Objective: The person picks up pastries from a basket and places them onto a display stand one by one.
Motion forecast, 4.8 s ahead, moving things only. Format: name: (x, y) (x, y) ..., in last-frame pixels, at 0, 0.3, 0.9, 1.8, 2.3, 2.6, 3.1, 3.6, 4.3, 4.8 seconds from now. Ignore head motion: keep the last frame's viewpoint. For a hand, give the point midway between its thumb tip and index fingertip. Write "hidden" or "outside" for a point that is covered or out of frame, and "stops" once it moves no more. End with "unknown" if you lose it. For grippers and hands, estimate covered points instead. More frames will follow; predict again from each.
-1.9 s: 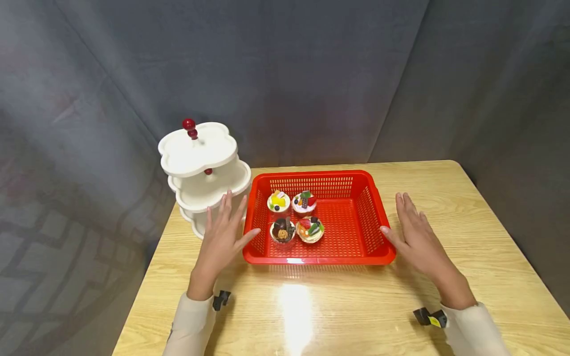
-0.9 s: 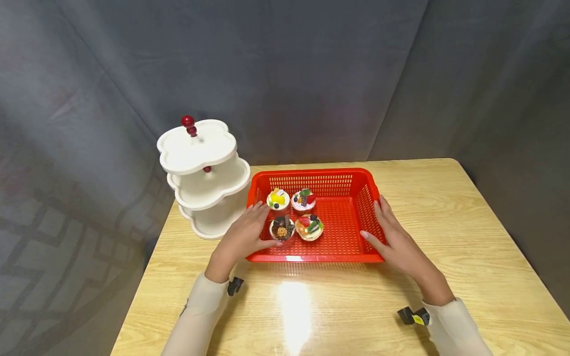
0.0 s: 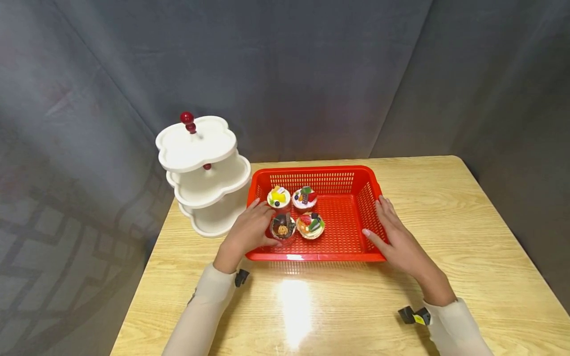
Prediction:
chocolate-topped cup cake with cookie: (283, 227) (284, 228) (283, 228) (282, 221) (278, 215) (274, 208) (257, 198) (233, 183) (197, 158) (183, 152)
left hand: (280, 232) (282, 232) (282, 231) (282, 221) (279, 218) (274, 211) (255, 200) (228, 183) (191, 156) (177, 150)

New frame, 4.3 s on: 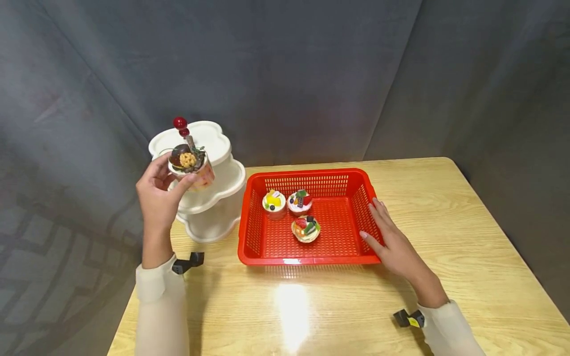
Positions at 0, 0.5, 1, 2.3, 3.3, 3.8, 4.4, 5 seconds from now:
chocolate-topped cup cake with cookie: (191, 164) (177, 158) (166, 152) stops
left hand: (184, 161) (170, 155) (158, 147) (159, 146) (143, 184) (180, 209) (239, 194) (267, 197)

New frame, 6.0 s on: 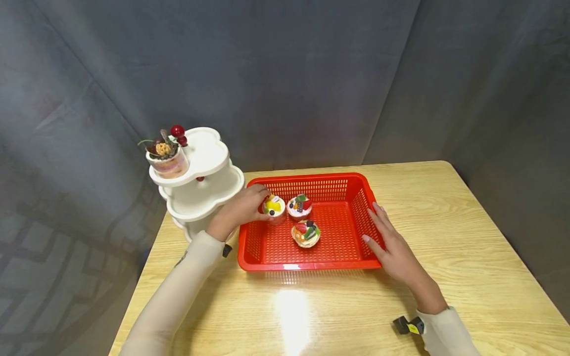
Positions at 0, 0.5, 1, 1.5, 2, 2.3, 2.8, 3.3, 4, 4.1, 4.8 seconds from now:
cream cup cake with yellow fruit: (274, 208) (275, 208) (277, 208) (279, 210) (279, 211) (279, 208) (278, 206) (265, 197) (243, 176) (239, 171) (211, 150)
left hand: (273, 208) (272, 213) (278, 211) (279, 213) (280, 213) (280, 211) (279, 208) (266, 200) (240, 178) (237, 175) (210, 152)

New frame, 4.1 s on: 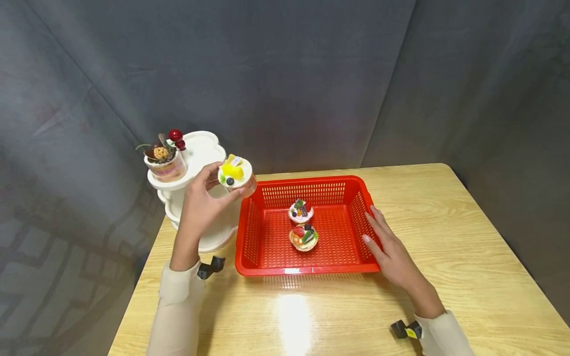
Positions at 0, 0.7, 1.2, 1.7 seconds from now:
cream cup cake with yellow fruit: (236, 174) (208, 154) (203, 146) (201, 144)
left hand: (234, 178) (208, 156) (202, 145) (200, 144)

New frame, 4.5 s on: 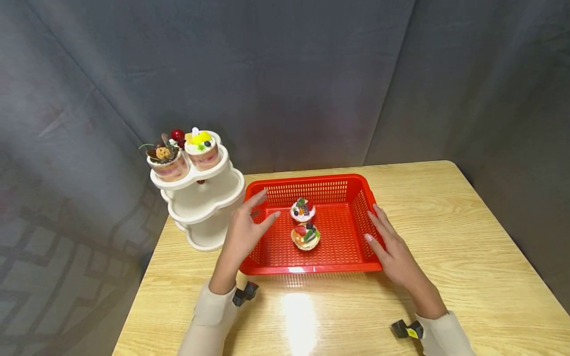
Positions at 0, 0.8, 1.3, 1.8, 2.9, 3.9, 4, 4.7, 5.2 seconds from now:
fruit tart with strawberry and kiwi: (305, 236) (305, 236) (306, 237) (307, 236) (305, 235) (304, 237) (304, 238) (301, 232) (286, 220)
left hand: (276, 203) (302, 233) (307, 236) (306, 241) (305, 243) (305, 243) (305, 244) (303, 236) (288, 224)

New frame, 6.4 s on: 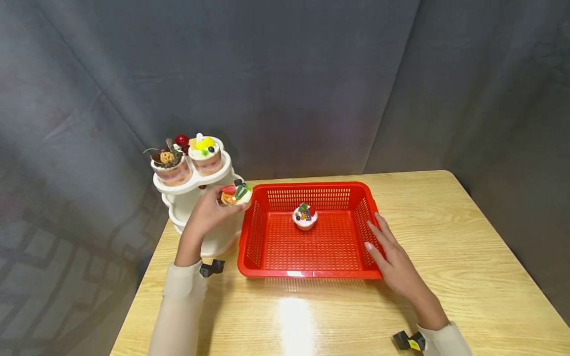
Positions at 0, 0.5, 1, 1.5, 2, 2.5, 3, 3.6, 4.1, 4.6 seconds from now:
fruit tart with strawberry and kiwi: (235, 194) (227, 187) stops
left hand: (240, 201) (230, 191) (228, 187) (228, 187) (229, 188) (222, 196) (228, 210) (273, 201) (298, 192) (313, 194)

